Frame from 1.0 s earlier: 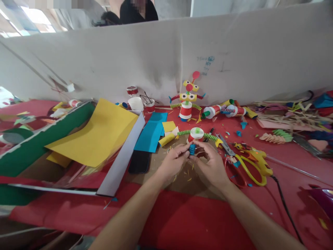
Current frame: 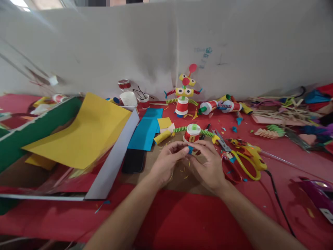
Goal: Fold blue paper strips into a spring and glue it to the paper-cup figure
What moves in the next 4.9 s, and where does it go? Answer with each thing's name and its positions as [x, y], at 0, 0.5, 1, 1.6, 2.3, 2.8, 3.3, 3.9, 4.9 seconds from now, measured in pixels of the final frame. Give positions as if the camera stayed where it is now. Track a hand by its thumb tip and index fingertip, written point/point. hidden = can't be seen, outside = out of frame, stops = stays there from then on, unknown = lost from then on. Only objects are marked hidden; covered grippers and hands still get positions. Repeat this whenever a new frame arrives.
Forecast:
left hand: [190, 149]/[190, 146] [188, 150]/[190, 148] [188, 150]/[187, 146] [189, 149]/[188, 146] [189, 149]/[189, 149] [190, 150]/[190, 153] [183, 144]/[186, 144] [188, 149]/[189, 140] [188, 147]/[188, 143]
right hand: [190, 154]/[187, 144] [188, 156]/[187, 143] [188, 156]/[187, 142] [191, 155]/[188, 146] [191, 155]/[187, 147] [192, 154]/[188, 149] [195, 152]/[193, 143] [199, 144]/[196, 139] [195, 147]/[190, 140]

